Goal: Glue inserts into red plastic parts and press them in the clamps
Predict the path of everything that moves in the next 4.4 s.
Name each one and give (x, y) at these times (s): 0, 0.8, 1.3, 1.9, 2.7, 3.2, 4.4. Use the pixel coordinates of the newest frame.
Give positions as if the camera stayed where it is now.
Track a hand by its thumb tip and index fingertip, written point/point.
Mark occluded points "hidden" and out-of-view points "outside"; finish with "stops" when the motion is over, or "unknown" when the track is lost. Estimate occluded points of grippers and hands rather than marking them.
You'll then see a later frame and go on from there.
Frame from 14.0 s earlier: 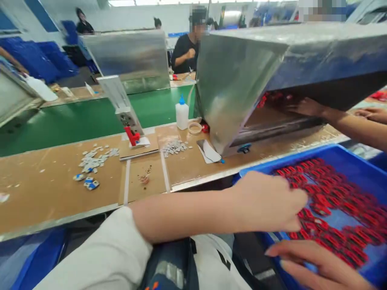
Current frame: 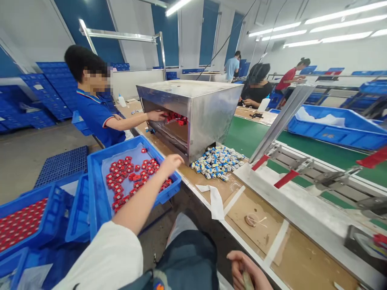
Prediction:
white tissue: (215, 201) (215, 195) (305, 277) outside outside outside outside
clear packet with yellow contents: (247, 281) outside outside outside outside (322, 285) outside
left hand: (181, 163)/(186, 162) (212, 196)/(214, 196) (314, 266)/(293, 256) outside outside (314, 281)/(308, 284) (306, 284)/(308, 287)
right hand: (240, 253)/(228, 260) (325, 289)/(308, 276) outside outside outside outside outside

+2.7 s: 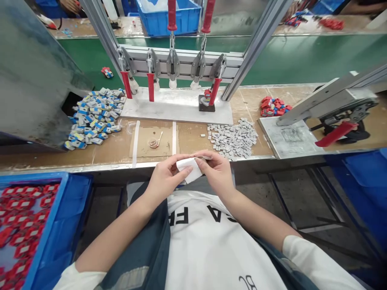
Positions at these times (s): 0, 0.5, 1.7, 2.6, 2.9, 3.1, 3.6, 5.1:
white tissue: (189, 168) (181, 166) (174, 173) (198, 165) (194, 163) (198, 166) (221, 187) (192, 178)
clear packet with yellow contents: (193, 160) (185, 153) (196, 164) (194, 174) (194, 177) (194, 179) hidden hidden
left hand: (194, 167)/(192, 158) (179, 157)/(184, 158) (170, 167)/(179, 162) (189, 171)/(195, 157) (184, 167)/(179, 158) (186, 167)/(180, 167) (225, 182)/(222, 178) (188, 170)/(176, 171)
right hand: (195, 159)/(193, 158) (198, 154)/(192, 150) (205, 167)/(203, 160) (203, 165)/(197, 164) (202, 167)/(197, 159) (202, 171)/(197, 164) (191, 166)/(191, 169) (202, 165)/(188, 175)

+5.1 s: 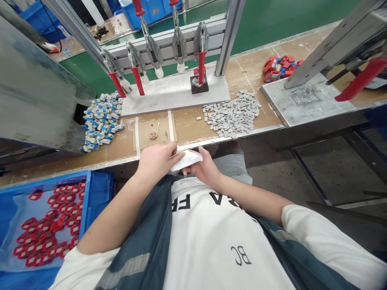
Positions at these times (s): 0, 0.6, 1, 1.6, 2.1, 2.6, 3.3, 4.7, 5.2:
white tissue: (186, 160) (186, 153) (189, 150) (180, 151) (189, 156) (202, 133) (220, 101) (215, 79) (215, 79)
pile of small gray inserts: (233, 114) (233, 114) (233, 114) (233, 114) (233, 114) (233, 114) (233, 114) (230, 107) (231, 108)
left hand: (183, 154)/(172, 156) (159, 149)/(155, 151) (177, 149)/(182, 154) (179, 149)/(183, 146) (192, 152)/(187, 141) (211, 132)/(211, 124) (235, 91)/(225, 87) (231, 118)/(229, 111) (227, 111)/(226, 108)
right hand: (193, 146)/(182, 157) (188, 150)/(190, 151) (186, 148)/(187, 146) (191, 139)/(186, 151) (195, 148)/(192, 147) (199, 127)/(200, 128) (236, 93)/(230, 98) (232, 115)/(226, 102) (229, 120)/(228, 103)

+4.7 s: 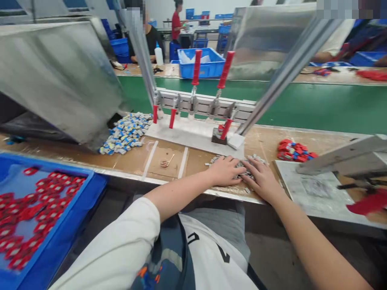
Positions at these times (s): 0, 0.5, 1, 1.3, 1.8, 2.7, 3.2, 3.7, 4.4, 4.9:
pile of small gray inserts: (243, 168) (245, 169) (246, 163) (244, 164) (233, 161) (238, 160) (257, 168) (264, 140) stops
left hand: (242, 178)/(242, 170) (240, 170)/(239, 165) (237, 167)/(234, 163) (236, 169)/(233, 159) (224, 175)/(214, 152) (229, 177)/(229, 156) (253, 183)/(259, 165) (263, 158)/(264, 143) (245, 178)/(254, 167) (268, 156)/(272, 142)
right hand: (243, 175)/(240, 161) (240, 179)/(242, 162) (251, 170)/(247, 162) (236, 179)/(245, 160) (237, 167)/(256, 155) (258, 132)/(266, 125) (263, 166)/(267, 159) (282, 144)/(271, 137) (258, 158)/(259, 151) (285, 164)/(276, 156)

